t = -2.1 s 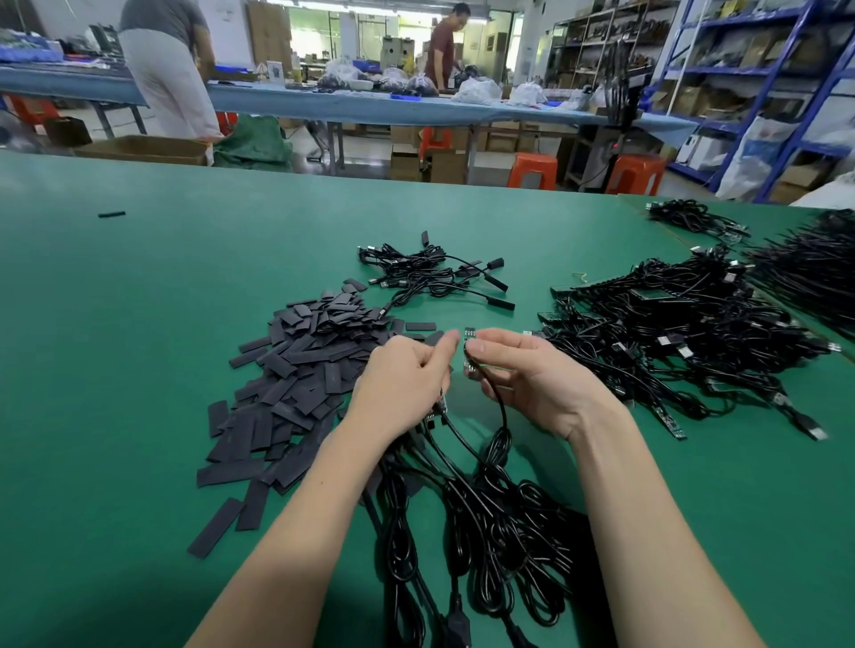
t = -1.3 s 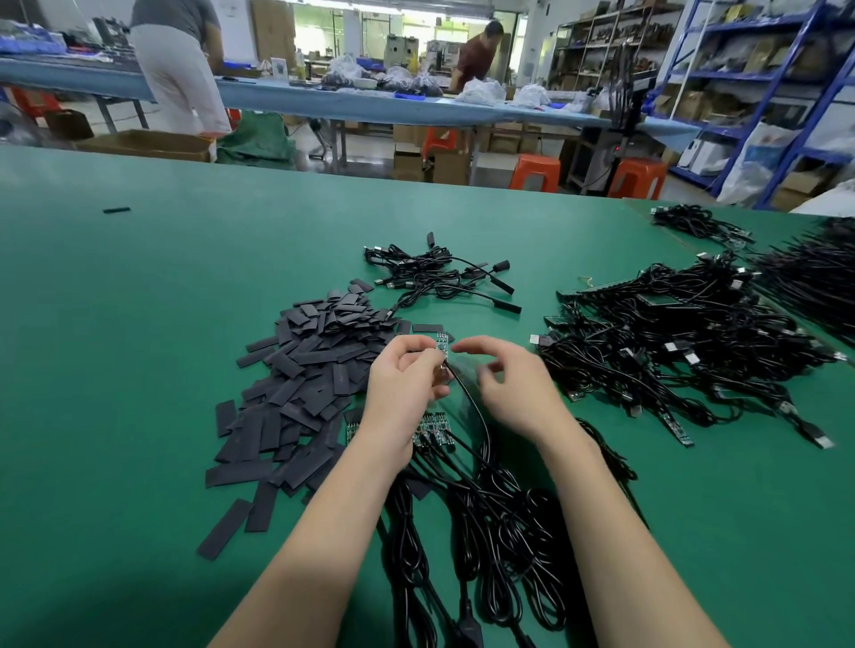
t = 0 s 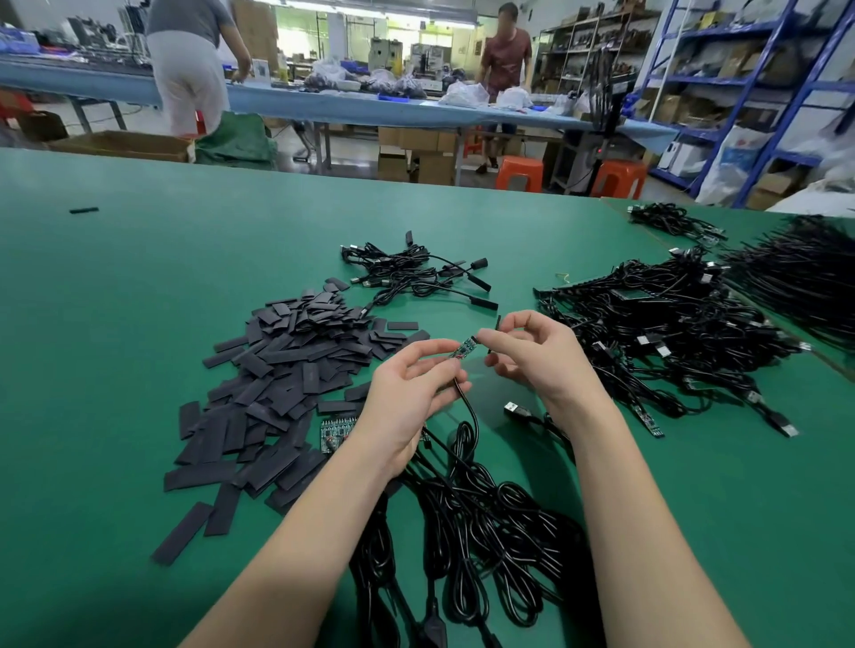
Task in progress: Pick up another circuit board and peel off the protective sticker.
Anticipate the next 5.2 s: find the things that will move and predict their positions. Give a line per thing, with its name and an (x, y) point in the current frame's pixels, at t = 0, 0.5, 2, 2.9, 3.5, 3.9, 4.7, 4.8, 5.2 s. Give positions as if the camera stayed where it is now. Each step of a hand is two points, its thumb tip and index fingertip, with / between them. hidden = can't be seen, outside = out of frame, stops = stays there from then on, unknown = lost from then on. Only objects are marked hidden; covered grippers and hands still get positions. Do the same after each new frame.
flat black sleeve: (494, 329) (505, 316) (503, 326) (505, 332) (502, 340) (497, 345) (493, 343) (488, 336) (475, 329)
left hand: (459, 366)/(459, 350) (459, 360)/(457, 354) (461, 364)/(467, 361) (481, 367)/(480, 356) (481, 370)/(475, 356) (483, 371)/(464, 369) (479, 372)/(473, 375) (475, 367)/(466, 370) (468, 360)/(458, 365)
right hand: (476, 334)/(497, 330) (489, 320)/(492, 311) (485, 341)/(487, 331) (496, 333)/(491, 335) (489, 345)/(485, 348) (482, 350)/(477, 350) (479, 349)/(475, 353) (477, 341)/(469, 336) (472, 329)/(473, 305)

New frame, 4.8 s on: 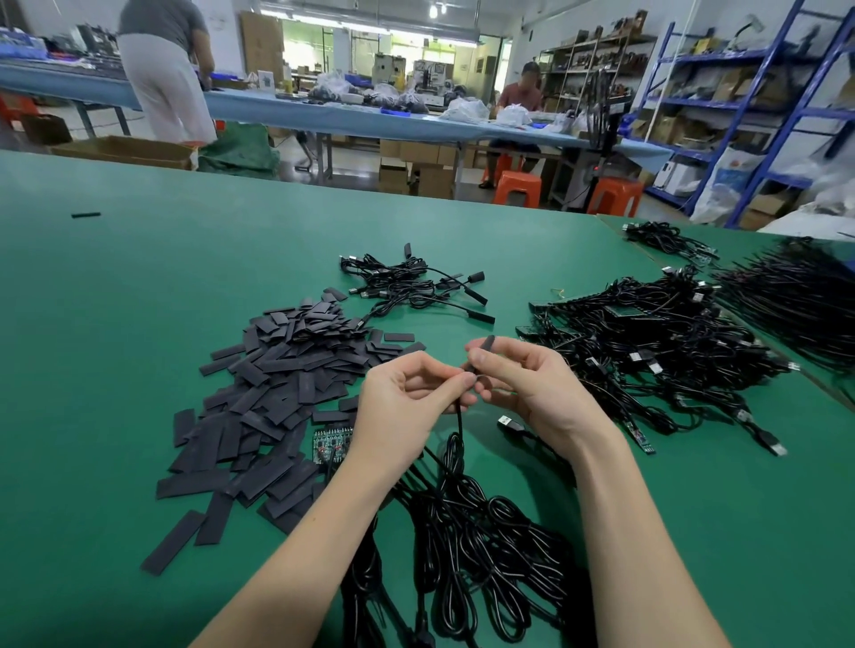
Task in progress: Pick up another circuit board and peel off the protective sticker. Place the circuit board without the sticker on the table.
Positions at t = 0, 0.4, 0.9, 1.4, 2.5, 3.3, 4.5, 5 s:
black USB cable with circuit board: (453, 454) (453, 450) (453, 451) (447, 446) (412, 289) hidden hidden hidden
black USB cable with circuit board: hidden hidden hidden hidden hidden hidden (465, 487) (588, 569)
flat black sleeve: (482, 350) (470, 343) (467, 343) (454, 338) hidden hidden hidden hidden
left hand: (469, 380)/(460, 384) (463, 374)/(452, 378) (460, 373)/(451, 378) (452, 365)/(441, 370) (423, 340)/(425, 376) (377, 309)/(381, 362) (415, 335)/(390, 400) (421, 351)/(405, 413)
right hand: (472, 356)/(464, 350) (467, 344)/(468, 319) (465, 342)/(464, 318) (456, 351)/(455, 325) (436, 255)/(461, 270) (409, 411)/(407, 398) (412, 389)/(403, 383) (500, 448)/(514, 445)

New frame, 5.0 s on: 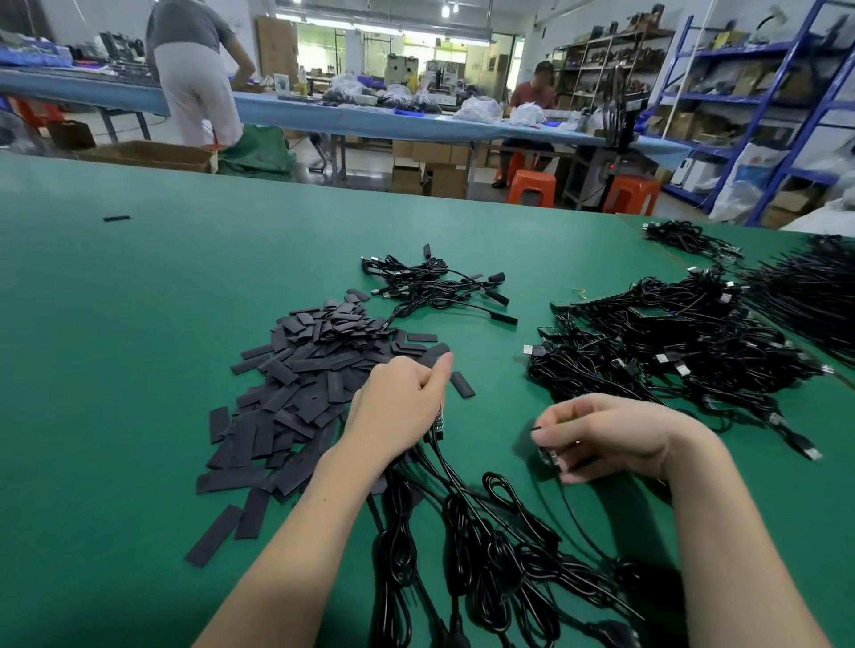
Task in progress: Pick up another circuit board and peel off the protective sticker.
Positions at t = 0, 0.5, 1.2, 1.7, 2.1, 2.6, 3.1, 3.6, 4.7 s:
black USB cable with circuit board: (621, 572) (593, 491) (481, 476) (484, 477) (484, 477) (483, 475) (483, 477) (484, 471) (489, 466)
flat black sleeve: hidden hidden hidden (498, 362) (512, 347) (512, 346) (513, 350) (522, 343) (516, 352)
left hand: (449, 351)/(433, 413) (521, 388)/(508, 395) (452, 367)/(471, 371) (468, 367)/(472, 365) (472, 371)/(476, 367) (471, 366)/(481, 370) (477, 371)/(487, 368) (482, 370)/(486, 371) (488, 377)/(491, 367)
right hand: (529, 449)/(543, 446) (500, 361)/(508, 367) (461, 407)/(466, 400) (489, 377)/(495, 373) (496, 354)/(499, 341) (495, 350)/(497, 342) (498, 354)/(497, 348) (509, 354)/(509, 337) (511, 355)/(503, 354)

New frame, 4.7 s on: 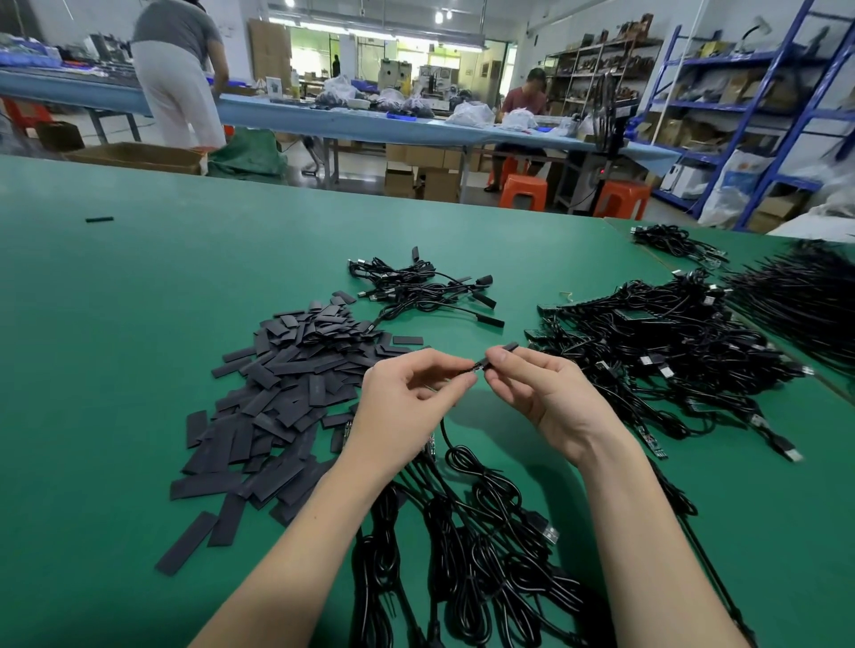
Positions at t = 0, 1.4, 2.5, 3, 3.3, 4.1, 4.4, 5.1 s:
black USB cable with circuit board: (470, 469) (487, 484) (484, 475) (482, 473) (479, 475) (483, 391) (432, 254) (414, 275)
flat black sleeve: (498, 354) (489, 363) (477, 359) (473, 355) (473, 358) (474, 329) hidden hidden
left hand: (470, 379)/(473, 369) (474, 394)/(470, 393) (471, 380)/(464, 378) (469, 378)/(461, 377) (468, 383)/(461, 382) (423, 349)/(432, 359) (424, 353)/(440, 374) (399, 346)/(420, 369)
right hand: (492, 357)/(485, 356) (480, 372)/(473, 373) (477, 350)/(477, 333) (472, 345)/(471, 323) (471, 351)/(471, 331) (467, 353)/(460, 370) (451, 244)/(447, 257) (422, 406)/(427, 407)

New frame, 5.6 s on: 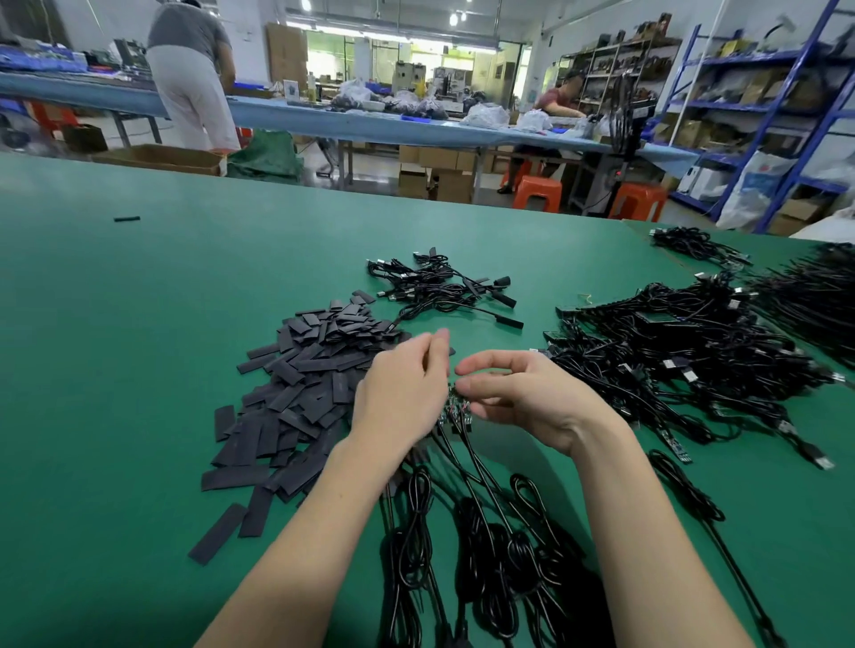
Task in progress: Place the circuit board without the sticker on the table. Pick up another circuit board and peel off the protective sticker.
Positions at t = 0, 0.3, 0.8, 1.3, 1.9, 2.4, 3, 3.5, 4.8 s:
circuit board panel with bunch of black cables: (468, 524) (473, 524) (474, 521) (481, 524) (485, 526) (466, 521) (463, 524) (470, 527) (453, 552)
left hand: (444, 328)/(442, 370) (448, 327)/(432, 392) (456, 330)/(430, 397) (466, 330)/(437, 395) (477, 334)/(444, 402) (440, 322)/(426, 394) (419, 316)/(413, 400) (430, 306)/(431, 391) unknown
right hand: (455, 395)/(456, 378) (447, 383)/(462, 398) (440, 400)/(467, 409) (454, 402)/(448, 405) (459, 408)/(442, 402) (436, 405)/(446, 396) (436, 409)/(438, 401) (450, 405)/(446, 391) (396, 399)/(357, 388)

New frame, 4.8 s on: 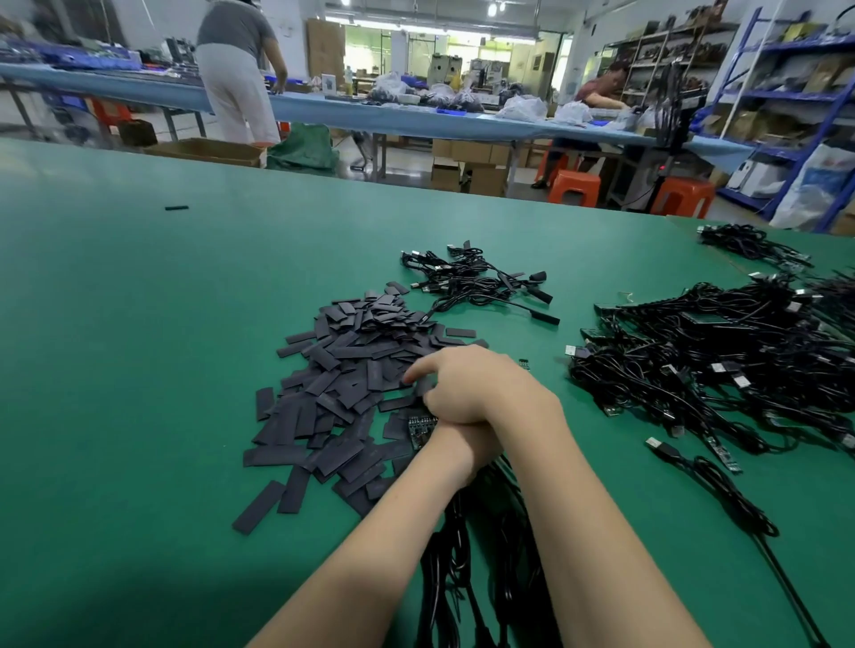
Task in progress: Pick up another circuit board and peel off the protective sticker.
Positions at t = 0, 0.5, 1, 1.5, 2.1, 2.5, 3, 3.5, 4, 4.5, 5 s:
flat black sleeve: (423, 386) (429, 389) (514, 319) (572, 330) (565, 327) (576, 336) (574, 344) (551, 357) (557, 349) (554, 359) (554, 360)
right hand: (429, 389)/(391, 377) (425, 379)/(416, 375) (516, 326)/(508, 301) (556, 337)/(578, 330) (552, 335)/(556, 324) (569, 341)/(560, 332) (565, 357)/(557, 347) (537, 370)/(540, 359) (551, 352)/(540, 352) (542, 370)/(537, 364) (547, 367)/(538, 366)

